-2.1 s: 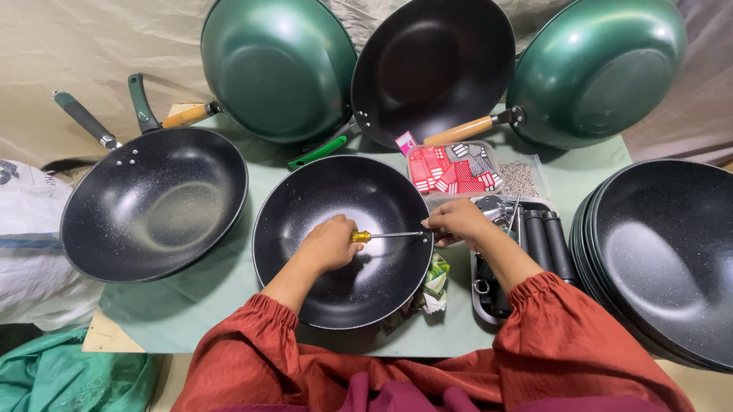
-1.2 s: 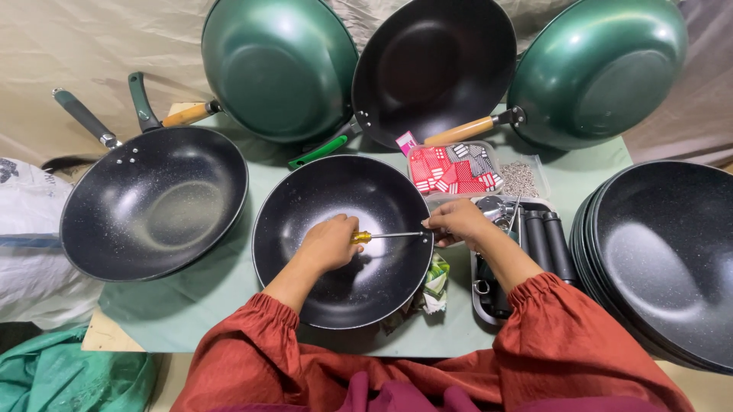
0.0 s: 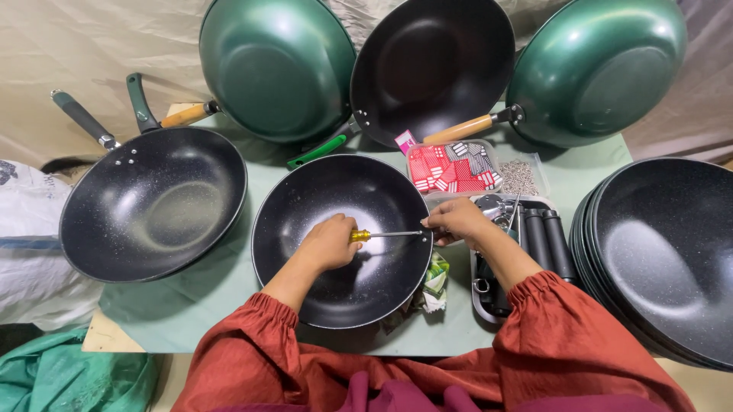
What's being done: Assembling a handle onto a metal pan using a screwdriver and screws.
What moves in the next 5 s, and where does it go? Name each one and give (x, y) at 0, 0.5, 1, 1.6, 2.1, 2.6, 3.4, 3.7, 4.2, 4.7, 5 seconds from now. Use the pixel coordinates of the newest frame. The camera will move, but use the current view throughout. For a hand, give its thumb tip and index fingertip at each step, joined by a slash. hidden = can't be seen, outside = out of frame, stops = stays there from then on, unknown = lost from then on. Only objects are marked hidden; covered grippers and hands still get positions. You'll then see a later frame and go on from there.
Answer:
right hand: (424, 223)/(426, 222) (423, 224)/(426, 222) (423, 224)/(426, 223) (423, 224)/(425, 222) (422, 225)/(424, 223) (420, 224)/(423, 224) (422, 223)/(427, 224) (434, 217)/(443, 215) (442, 235)/(442, 240) (427, 240)/(424, 246) (427, 240)/(424, 247)

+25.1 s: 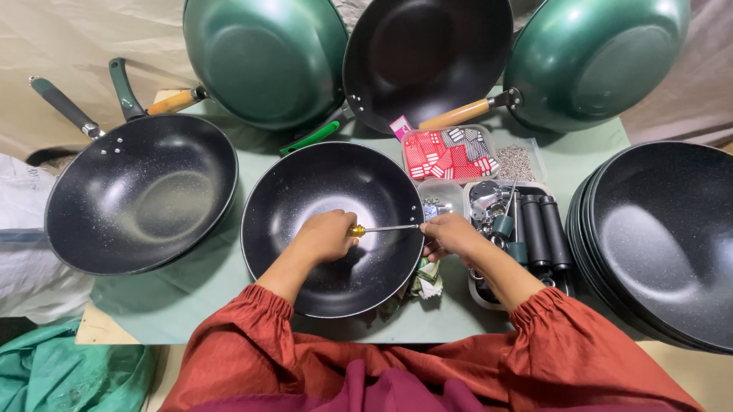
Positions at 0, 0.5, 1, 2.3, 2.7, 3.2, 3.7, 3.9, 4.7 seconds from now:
yellow-handled screwdriver: (365, 230) (366, 228) (365, 230) (390, 236) (440, 296) (439, 286) (455, 315) (456, 313) (458, 294)
left hand: (354, 241)/(350, 228) (353, 238)/(349, 228) (358, 240)/(351, 232) (391, 249)/(386, 239) (446, 304)/(439, 306) (434, 278)/(438, 279) (454, 278)/(451, 275) (453, 275)/(453, 266) (420, 239)/(435, 236)
right hand: (423, 228)/(420, 236) (422, 228)/(418, 236) (421, 227)/(418, 236) (440, 237)/(435, 232) (443, 273)/(445, 287) (438, 287)/(438, 280) (445, 283)/(454, 290) (445, 279)/(453, 285) (421, 228)/(418, 201)

